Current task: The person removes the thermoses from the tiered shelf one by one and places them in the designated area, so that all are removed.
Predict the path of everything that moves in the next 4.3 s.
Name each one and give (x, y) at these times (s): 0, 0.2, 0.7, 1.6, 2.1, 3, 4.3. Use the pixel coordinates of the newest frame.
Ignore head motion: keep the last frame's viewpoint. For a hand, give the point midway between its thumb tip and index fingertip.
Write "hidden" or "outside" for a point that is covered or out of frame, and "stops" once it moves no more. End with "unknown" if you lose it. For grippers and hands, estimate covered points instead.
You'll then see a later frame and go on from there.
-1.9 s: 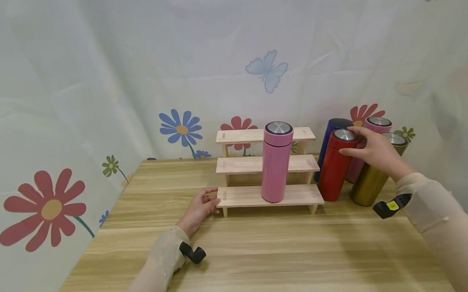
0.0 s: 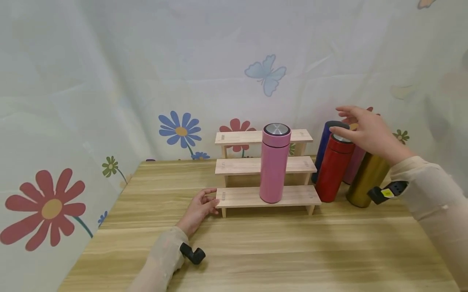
pink thermos: (273, 164) (273, 164) (273, 164) (273, 164) (274, 163) (273, 164) (304, 162)
right hand: (324, 119) (319, 120) (302, 125) (282, 134) (275, 136) (272, 137) (304, 134)

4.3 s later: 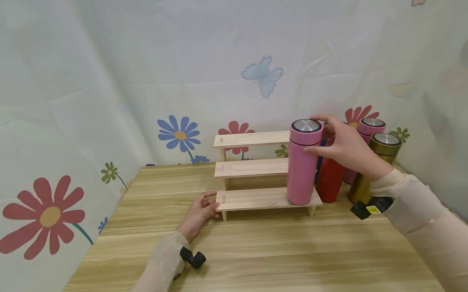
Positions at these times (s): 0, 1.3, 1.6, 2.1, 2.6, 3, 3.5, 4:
pink thermos: (303, 162) (339, 169) (345, 170) (351, 178) (352, 183) stops
right hand: (301, 134) (342, 142) (349, 142) (355, 152) (355, 159) (360, 159) (361, 160) (362, 157)

